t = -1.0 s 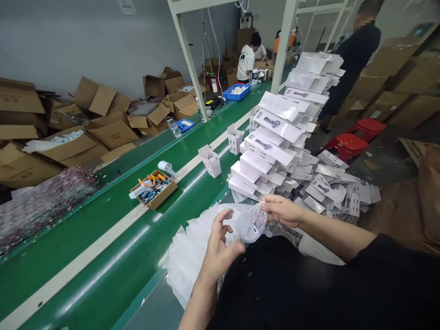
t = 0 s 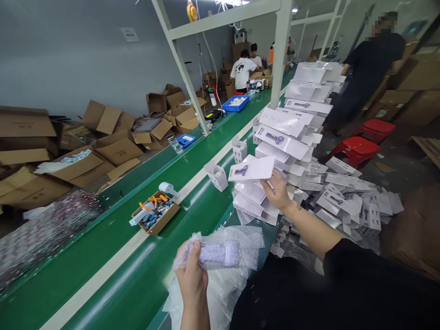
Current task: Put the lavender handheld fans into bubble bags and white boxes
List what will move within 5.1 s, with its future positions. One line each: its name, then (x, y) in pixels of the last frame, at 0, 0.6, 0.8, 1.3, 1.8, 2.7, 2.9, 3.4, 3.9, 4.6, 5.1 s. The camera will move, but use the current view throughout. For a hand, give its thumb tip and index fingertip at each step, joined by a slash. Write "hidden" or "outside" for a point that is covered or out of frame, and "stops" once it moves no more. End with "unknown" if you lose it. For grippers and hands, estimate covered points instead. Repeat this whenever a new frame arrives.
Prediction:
lavender handheld fan: (217, 254) (178, 241) (173, 241) (184, 196) (198, 199) hidden hidden hidden hidden hidden hidden
lavender handheld fan: hidden hidden hidden hidden hidden hidden hidden outside outside (167, 325) (283, 224)
clear bubble bag: (219, 252) (174, 245) (169, 245) (182, 197) (198, 199) hidden hidden hidden hidden hidden hidden
clear bubble bag: hidden hidden hidden hidden hidden (234, 243) (234, 239) (245, 247) (247, 238) (241, 247) (248, 240)
white fan box: (251, 170) (190, 196) (189, 196) (196, 195) (193, 191) (201, 199) stops
left hand: (197, 242)/(192, 240) (151, 252)/(147, 253) (146, 251)/(142, 254) (167, 195)/(164, 196) (211, 199)/(207, 197) (227, 247)/(224, 239) (226, 242)/(219, 240) outside outside outside (267, 251)/(262, 246)
right hand: (262, 183)/(259, 179) (195, 210)/(196, 205) (205, 210)/(193, 201) (206, 203)/(200, 196) (209, 202)/(202, 192) (248, 242)/(247, 242) (246, 246)/(243, 249) (237, 228)/(237, 224) (233, 229)/(234, 216) (236, 238)/(236, 237) (281, 217)/(278, 216)

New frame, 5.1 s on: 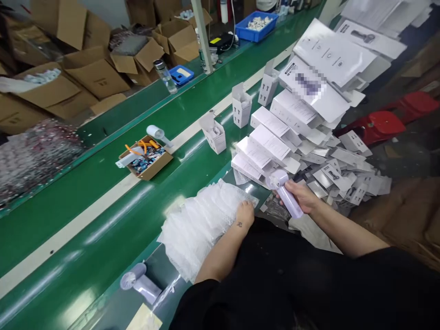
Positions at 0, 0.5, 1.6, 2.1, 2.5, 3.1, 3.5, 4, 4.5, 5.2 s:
lavender handheld fan: (285, 192) (268, 219) (269, 230) (260, 215) (225, 206) (177, 165) (184, 146) hidden hidden hidden
lavender handheld fan: (141, 283) (141, 283) (141, 283) (141, 283) (141, 283) (141, 283) (141, 283) (141, 283) (128, 287) (237, 199)
clear bubble bag: (241, 198) (239, 200) (245, 212) (256, 211) (225, 205) (174, 168) (182, 147) (193, 145) hidden hidden
white fan box: hidden hidden hidden (272, 165) (270, 166) (194, 144) (196, 149) (196, 147) (202, 142) (210, 134)
left hand: (257, 210)/(253, 205) (245, 205)/(247, 206) (258, 221)/(257, 223) (259, 219)/(253, 200) (209, 199)/(205, 197) (164, 170)/(154, 171) (181, 146)/(172, 145) (203, 147)/(199, 142) (127, 275)/(131, 275) (235, 209)/(241, 216)
right hand: (284, 185)/(279, 183) (262, 215)/(257, 211) (269, 221)/(273, 224) (274, 209)/(276, 206) (279, 162)/(282, 164) (206, 155)/(201, 150) (201, 155)/(195, 147) (205, 148)/(200, 144) unknown

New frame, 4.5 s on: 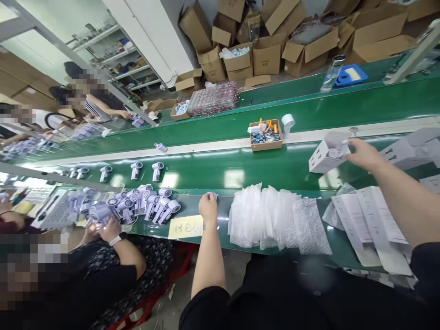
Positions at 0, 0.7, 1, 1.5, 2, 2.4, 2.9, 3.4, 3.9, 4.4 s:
lavender handheld fan: (212, 199) (326, 232) (392, 291) (346, 265) (344, 272) (334, 280) (335, 284) (330, 282) (341, 270) (312, 224)
clear bubble bag: (311, 225) (311, 225) (315, 222) (311, 226) (317, 234) (319, 231) (328, 243) (325, 249) (341, 267) (308, 220)
white fan box: (345, 153) (388, 149) stops
white fan box: hidden hidden hidden hidden hidden hidden hidden hidden (389, 250) (366, 224)
left hand: (219, 194)/(218, 196) (321, 238)/(316, 247) (318, 255)/(318, 247) (323, 237)/(318, 237) (320, 236)/(322, 238) (325, 256)/(326, 257) (332, 263)/(334, 262) (317, 259)/(329, 260) (331, 289)/(351, 255) (306, 222)/(301, 214)

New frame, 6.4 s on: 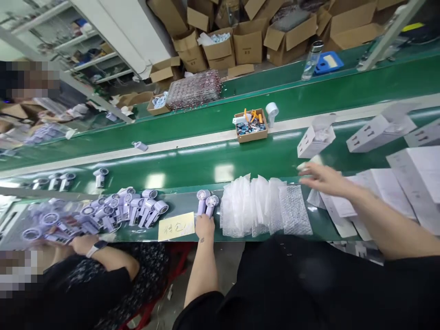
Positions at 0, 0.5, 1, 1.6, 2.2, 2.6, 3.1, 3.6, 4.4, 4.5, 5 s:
lavender handheld fan: (210, 206) (308, 222) (368, 267) (337, 250) (332, 261) (357, 270) (329, 229) (315, 180) (334, 130) hidden hidden
clear bubble bag: (296, 209) (296, 209) (298, 207) (298, 201) (308, 212) (324, 247) (297, 215) (271, 173) (305, 144) (309, 139) hidden
white fan box: (347, 131) (374, 128) stops
white fan box: hidden hidden hidden hidden hidden (360, 214) (344, 202) (328, 177) (322, 148) (321, 146) (308, 141)
left hand: (212, 216)/(207, 217) (291, 221)/(291, 225) (299, 227)/(299, 230) (304, 224)/(304, 228) (313, 237)/(311, 239) (329, 242)/(323, 237) (297, 207)/(291, 207) (269, 169)/(261, 166) (312, 142)/(314, 138) (313, 141)/(316, 135) (318, 156)/(311, 144)
right hand: (304, 179)/(302, 169) (305, 212)/(300, 209) (355, 262)/(346, 242) (319, 238)/(322, 233) (322, 240)/(329, 247) (357, 255)/(357, 260) (339, 214)/(345, 220) (314, 189)/(321, 187) unknown

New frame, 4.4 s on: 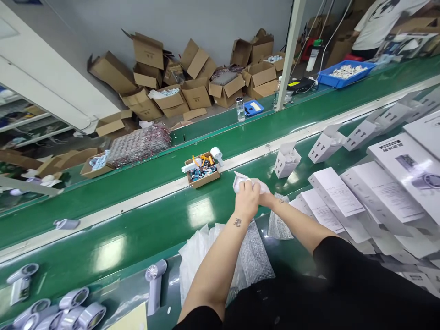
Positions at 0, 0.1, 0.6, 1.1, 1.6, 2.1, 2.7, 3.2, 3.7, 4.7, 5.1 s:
lavender handheld fan: (155, 285) (155, 285) (155, 285) (153, 283) (250, 251) (322, 285) (290, 271) (275, 295) (283, 321) outside (291, 293)
clear bubble bag: (280, 220) (280, 220) (280, 220) (280, 220) (280, 220) (281, 215) (258, 234) (247, 260) (267, 262) outside (297, 302)
white fan box: (258, 188) (257, 186) (247, 182) (250, 180) (265, 175) stops
left hand: (247, 185)/(249, 180) (248, 184)/(249, 178) (258, 193)/(252, 182) (157, 285)/(149, 290) (243, 264)/(245, 269) (277, 233)/(281, 236) (263, 239)/(262, 241) (254, 273)/(254, 275) (257, 296)/(261, 298) outside outside/(295, 277)

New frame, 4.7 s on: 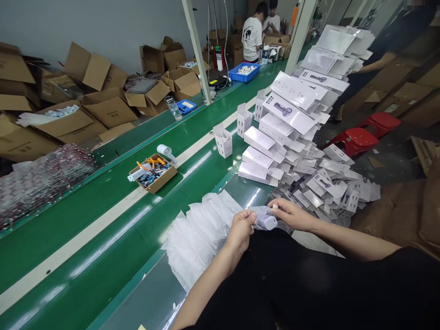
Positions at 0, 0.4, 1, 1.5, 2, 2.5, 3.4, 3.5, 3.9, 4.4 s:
lavender handheld fan: (264, 219) (255, 200) (235, 201) (233, 192) (232, 189) hidden hidden hidden hidden hidden
lavender handheld fan: hidden hidden hidden hidden hidden hidden (135, 299) (135, 299) (135, 299) (142, 290)
clear bubble bag: (260, 217) (255, 198) (233, 200) (230, 192) (230, 187) (233, 189) hidden hidden hidden hidden
white fan box: (257, 173) (257, 173) (252, 177) (254, 196) (242, 186) (235, 192) (217, 161) (213, 153) (221, 150) (224, 144)
left hand: (259, 212)/(256, 219) (262, 220)/(251, 189) (222, 195)/(221, 200) (218, 193)/(216, 195) (222, 189)/(221, 189) (244, 197)/(237, 187) (164, 228)/(172, 230) (91, 263)/(100, 277) (163, 273)/(168, 275) (156, 289)/(166, 288)
right hand: (271, 211)/(271, 212) (263, 194)/(264, 197) (261, 181)/(265, 182) (249, 206)/(250, 194) (242, 204)/(243, 189) (241, 203)/(238, 189) (225, 159)/(219, 151) (221, 150)/(214, 143) (224, 151)/(218, 144) (217, 203)/(220, 200)

